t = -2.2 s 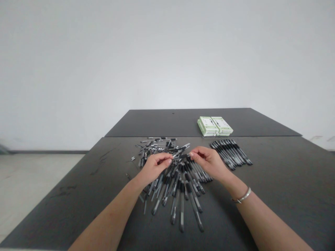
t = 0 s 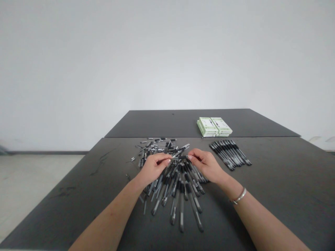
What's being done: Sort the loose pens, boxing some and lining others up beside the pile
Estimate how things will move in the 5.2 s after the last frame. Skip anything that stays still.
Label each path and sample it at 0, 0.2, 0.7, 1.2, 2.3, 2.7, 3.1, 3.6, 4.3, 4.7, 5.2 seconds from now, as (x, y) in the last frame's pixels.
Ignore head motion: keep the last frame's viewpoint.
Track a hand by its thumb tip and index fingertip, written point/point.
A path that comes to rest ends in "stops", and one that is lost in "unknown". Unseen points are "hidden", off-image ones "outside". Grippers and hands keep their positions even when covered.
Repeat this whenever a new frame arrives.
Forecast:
black and clear gel pen: (176, 158) (176, 158) (168, 148) (168, 147) (169, 150) (170, 151) (171, 153) (175, 156) (177, 159) (178, 158) (184, 153)
clear pen cap with black clip: hidden hidden hidden hidden (184, 157) (187, 153) (189, 152) (190, 155) (188, 158) (188, 158) hidden
left hand: (169, 161)/(174, 160) (168, 160)/(173, 160) (163, 153)/(166, 151) (162, 153)/(165, 151) (165, 153)/(167, 156) (166, 155)/(168, 157) (168, 156)/(170, 158) (169, 158)/(171, 160) (171, 159)/(173, 161) (171, 160)/(174, 162) (170, 161)/(174, 158)
right hand: (189, 157)/(190, 162) (189, 156)/(190, 162) (187, 156)/(182, 157) (183, 158)/(178, 159) (184, 158)/(181, 155) (187, 156)/(185, 150) (189, 154)/(188, 151) (188, 156)/(185, 154) (186, 159)/(185, 157) (186, 159)/(184, 158) (192, 150)/(191, 149)

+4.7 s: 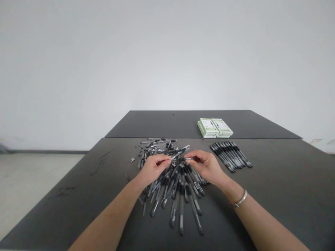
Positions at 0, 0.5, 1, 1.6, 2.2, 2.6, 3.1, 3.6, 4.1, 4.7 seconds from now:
black and clear gel pen: hidden hidden (189, 159) hidden (221, 161) (217, 153) (214, 152) (217, 157) stops
clear pen barrel with black grip: hidden hidden hidden hidden (204, 168) (204, 168) (204, 168) (204, 169) (204, 168) (180, 164)
left hand: (171, 161)/(174, 163) (170, 162)/(175, 160) (168, 158)/(171, 157) (172, 162)/(176, 160) (165, 156)/(169, 154) (165, 157)/(169, 154) (165, 156)/(169, 154) (163, 155)/(168, 152) (163, 156)/(168, 152) (176, 164)/(179, 167)
right hand: (187, 160)/(185, 159) (193, 151)/(191, 151) (189, 156)/(189, 155) (196, 147)/(193, 150) (216, 154)/(216, 152) (220, 156)/(219, 156) (215, 153)/(215, 154) (199, 159)/(201, 163) (198, 160)/(202, 166) (184, 158)/(185, 164)

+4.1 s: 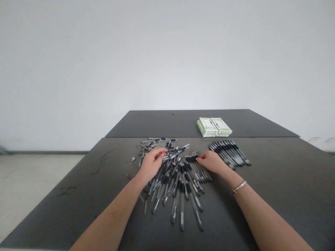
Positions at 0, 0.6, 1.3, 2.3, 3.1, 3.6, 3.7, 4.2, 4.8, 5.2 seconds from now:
clear pen barrel with black grip: (204, 167) (180, 162) (170, 150) (168, 150) (168, 150) (167, 149) (168, 149) (172, 153) (174, 155) (174, 155)
thin black ink refill: hidden hidden hidden hidden (182, 158) (182, 153) (183, 153) (186, 156) (198, 146) (199, 146)
left hand: (163, 154)/(168, 151) (176, 162)/(178, 165) (170, 157)/(170, 157) (167, 156)/(168, 157) (167, 155)/(167, 159) (169, 155)/(169, 156) (168, 156)/(169, 155) (173, 160)/(173, 160) (168, 159)/(173, 155) (169, 159)/(173, 156)
right hand: (198, 158)/(202, 164) (184, 156)/(185, 162) (186, 157)/(181, 157) (184, 159)/(182, 162) (191, 150)/(190, 151) (191, 153)/(191, 151) (191, 153)/(190, 151) (187, 155)/(184, 156) (213, 140)/(209, 143) (213, 139)/(209, 143)

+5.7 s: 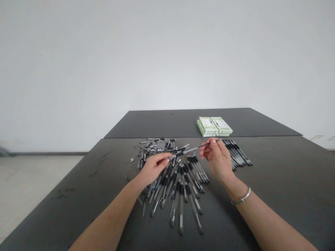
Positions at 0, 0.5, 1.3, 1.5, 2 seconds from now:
thin black ink refill: (199, 146) (199, 146) (199, 146) (199, 147) (188, 154)
right hand: (211, 139)/(207, 143) (213, 139)/(209, 143) (212, 140)/(208, 143) (211, 140)/(207, 143) (190, 151)/(187, 153)

